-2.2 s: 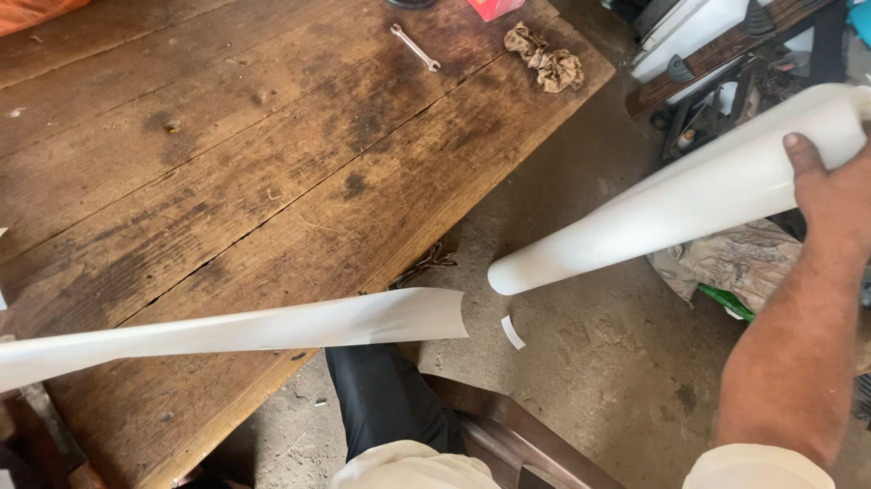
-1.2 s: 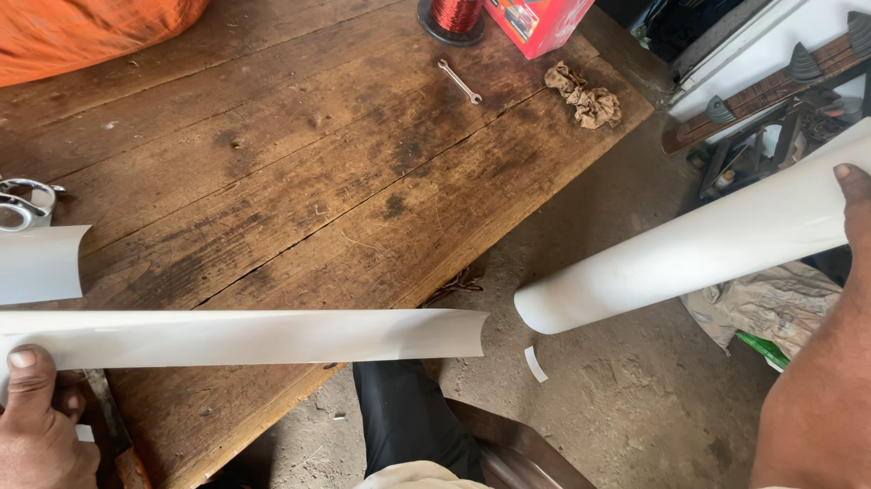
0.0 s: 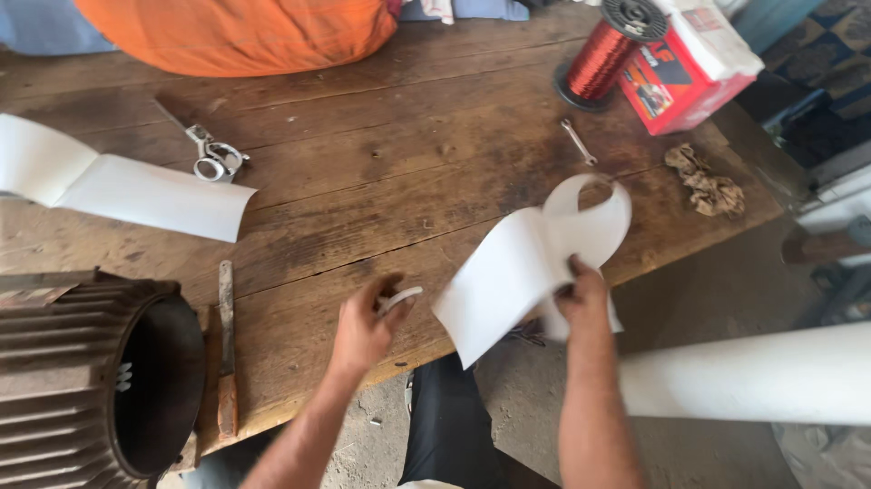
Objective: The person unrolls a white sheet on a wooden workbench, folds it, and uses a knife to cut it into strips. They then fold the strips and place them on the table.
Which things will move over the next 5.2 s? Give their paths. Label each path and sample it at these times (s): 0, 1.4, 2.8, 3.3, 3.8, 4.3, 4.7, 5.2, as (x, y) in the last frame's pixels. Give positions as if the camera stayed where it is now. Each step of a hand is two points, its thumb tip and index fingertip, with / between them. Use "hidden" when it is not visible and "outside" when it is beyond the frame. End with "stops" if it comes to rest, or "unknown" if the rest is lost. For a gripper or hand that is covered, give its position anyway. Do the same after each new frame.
long curled white strip: (558, 244) (446, 259) (457, 256) (453, 256) (473, 242) stops
creased white strip: (102, 183) (102, 183) (269, 240) (312, 265) (333, 274) (361, 254) (369, 240) (375, 244)
small white sheet piece: (401, 296) (342, 363) (339, 331) (339, 347) (311, 347) (260, 371) (268, 422) (221, 477)
left hand: (406, 297)/(398, 271) (351, 369)/(334, 348) (340, 337)/(332, 324) (339, 354)/(325, 325) (325, 344)/(298, 324) (245, 345)/(257, 335) (263, 408)/(237, 413) (214, 476)/(200, 479)
right hand: (570, 254)/(564, 250) (525, 223)/(531, 217) (410, 257)/(402, 246) (432, 344)/(425, 339) (474, 319)/(466, 312) (496, 268)/(497, 256) (494, 256)/(497, 249) (495, 257)/(498, 253)

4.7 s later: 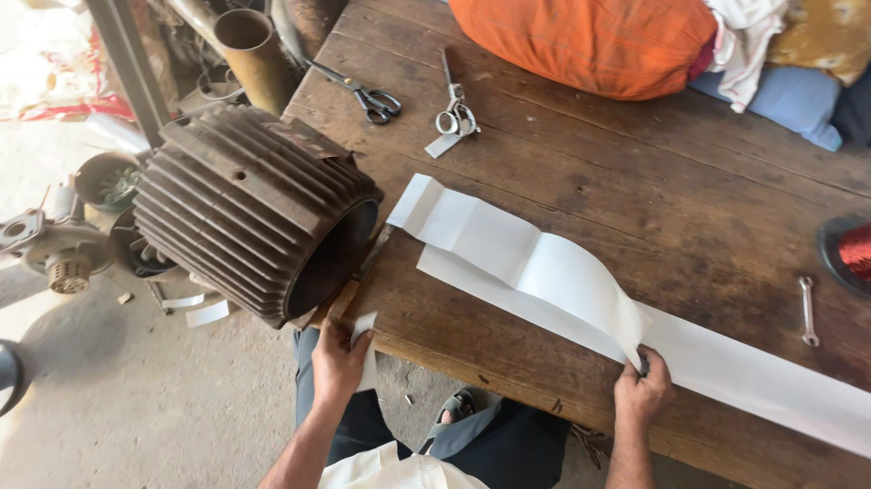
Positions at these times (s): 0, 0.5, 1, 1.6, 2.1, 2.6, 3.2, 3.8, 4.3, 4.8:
creased white strip: (528, 261) (527, 267) (527, 266) (526, 265) (530, 267) (529, 270) (537, 293) (549, 320) (558, 323) (563, 320)
small white sheet piece: (365, 346) (310, 357) (330, 346) (333, 340) (340, 338) (335, 332) stops
left hand: (368, 333)/(349, 322) (305, 352)/(295, 345) (324, 333)/(314, 330) (317, 337)/(319, 339) (323, 334)/(334, 341) (318, 334)/(332, 353) (516, 330)/(516, 292) (509, 345)/(500, 309) (533, 347)/(526, 308) (520, 325)/(517, 291)
right hand: (632, 356)/(641, 353) (631, 357)/(638, 356) (633, 357)/(640, 356) (631, 358)/(638, 357) (636, 359)/(641, 358) (635, 358)/(644, 352) (655, 374)/(662, 362) (671, 395)/(676, 379) (729, 393)/(697, 371) (675, 380)/(669, 368)

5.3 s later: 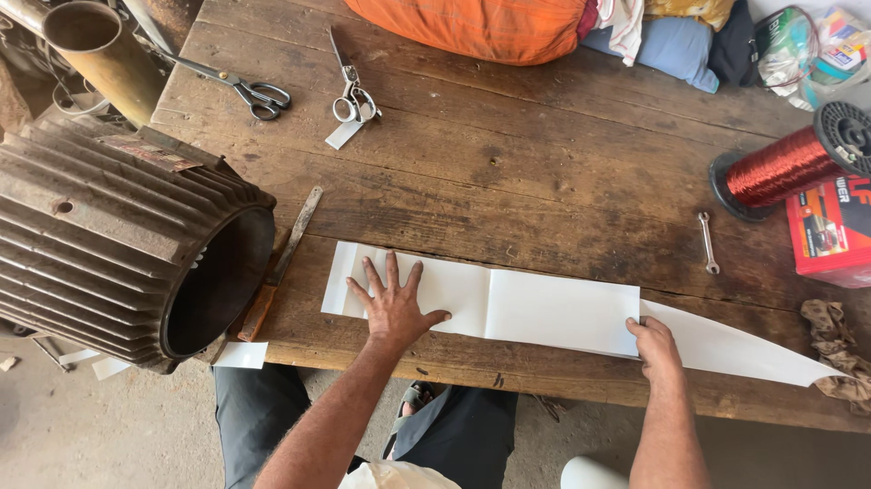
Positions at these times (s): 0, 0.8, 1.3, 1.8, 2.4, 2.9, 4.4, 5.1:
creased white strip: (487, 302) (503, 305) (502, 303) (504, 305) (501, 309) (503, 308) (494, 311) (488, 310)
right hand: (629, 319)/(638, 319) (641, 320)/(639, 322) (641, 318)/(640, 320) (640, 315)/(639, 319) (639, 325)/(643, 326) (643, 326)/(652, 328) (527, 309)/(550, 287) (574, 307)/(605, 287)

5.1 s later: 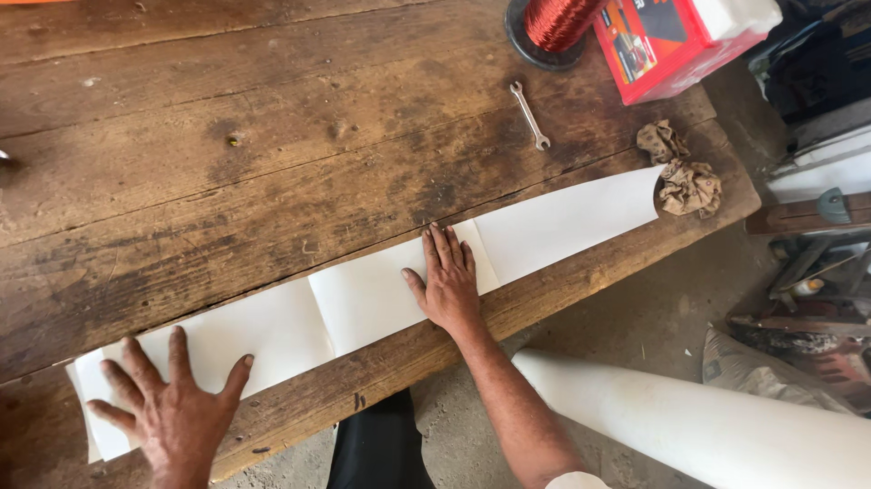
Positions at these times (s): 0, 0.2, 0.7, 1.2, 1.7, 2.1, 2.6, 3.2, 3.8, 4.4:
long curled white strip: (510, 242) (510, 242) (510, 242) (510, 242) (510, 237) (496, 237) (495, 243) (492, 248) (372, 276) (392, 297)
creased white strip: (321, 316) (336, 309) (319, 323) (319, 323) (319, 323) (319, 323) (319, 323) (319, 323) (69, 286) (54, 286)
left hand: (249, 360)/(181, 328) (349, 330)/(328, 291) (442, 251)/(441, 238) (466, 264)/(471, 237) (473, 270)/(473, 253) (485, 278)/(478, 250) (487, 284)/(476, 247) (483, 284)/(469, 254) (274, 203)/(269, 174) (360, 346)/(358, 309)
right hand: (405, 272)/(428, 232) (404, 272)/(427, 230) (422, 271)/(437, 234) (508, 266)/(516, 246) (590, 238)/(560, 226) (520, 221)/(519, 214) (491, 232)/(494, 220) (484, 236)/(488, 223) (459, 242)/(465, 228) (460, 268)/(469, 251)

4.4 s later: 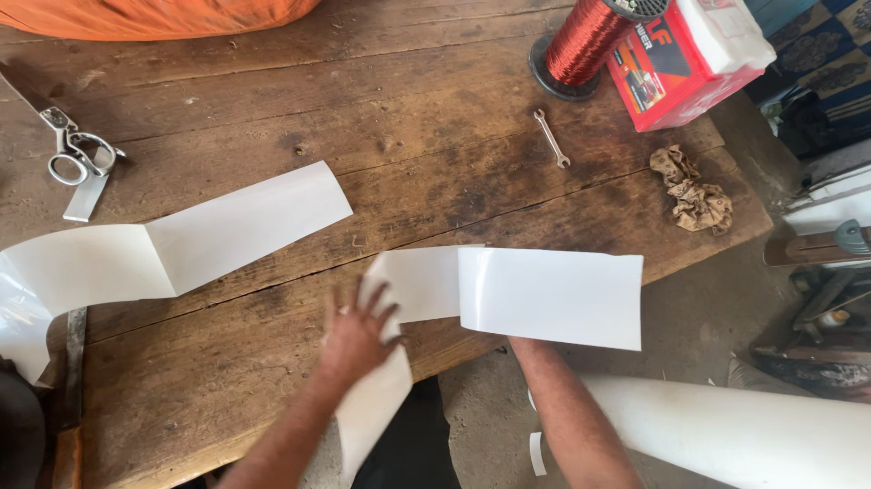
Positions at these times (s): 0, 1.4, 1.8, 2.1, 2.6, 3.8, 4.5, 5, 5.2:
long curled white strip: (429, 285) (349, 302) (354, 298) (348, 293) (367, 293) (355, 286) (349, 290) stops
left hand: (397, 332)/(396, 299) (462, 331)/(455, 284) (441, 332)/(423, 244) (439, 331)/(424, 242) (371, 276)/(317, 230) (294, 283)/(284, 280) (288, 289)/(280, 290) stops
right hand: (489, 267)/(497, 253) (477, 273)/(485, 254) (481, 272)/(488, 254) (481, 271)/(487, 253) (482, 270)/(488, 252) (450, 277)/(490, 255) stops

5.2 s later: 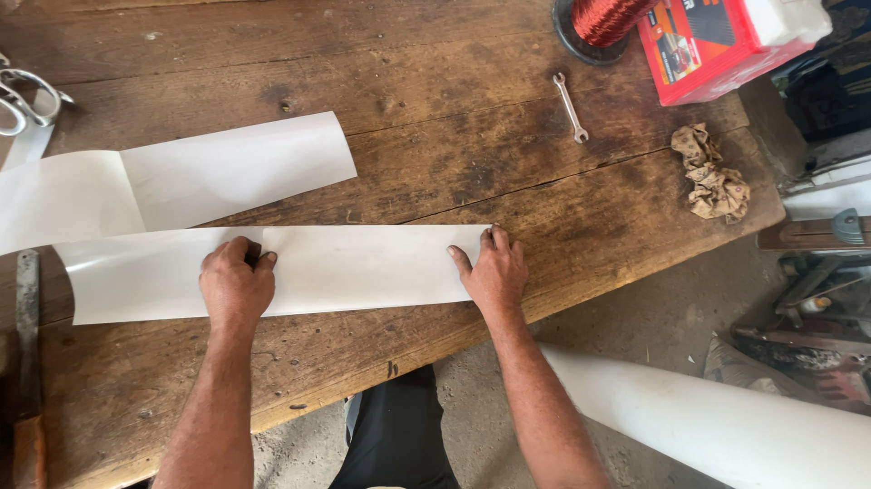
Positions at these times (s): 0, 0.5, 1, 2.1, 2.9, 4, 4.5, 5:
long curled white strip: (338, 269) (333, 270) (336, 270) (335, 270) (317, 262) (479, 226) (303, 183) (272, 228)
wooden-handled knife: (29, 374) (29, 374) (29, 374) (29, 374) (29, 374) (29, 374) (83, 343) (280, 360)
left hand: (268, 258)/(257, 261) (264, 256)/(232, 237) (262, 258)/(257, 247) (464, 283)/(477, 237) (470, 283)/(485, 253) (109, 424)/(61, 403) (114, 374)/(78, 356) (297, 378)/(298, 356)
right hand: (451, 252)/(490, 235) (450, 253)/(487, 237) (450, 252)/(488, 236) (477, 263)/(489, 234) (482, 319)/(497, 306) (562, 323)/(558, 315) (383, 284)/(391, 268) (414, 301)/(417, 280)

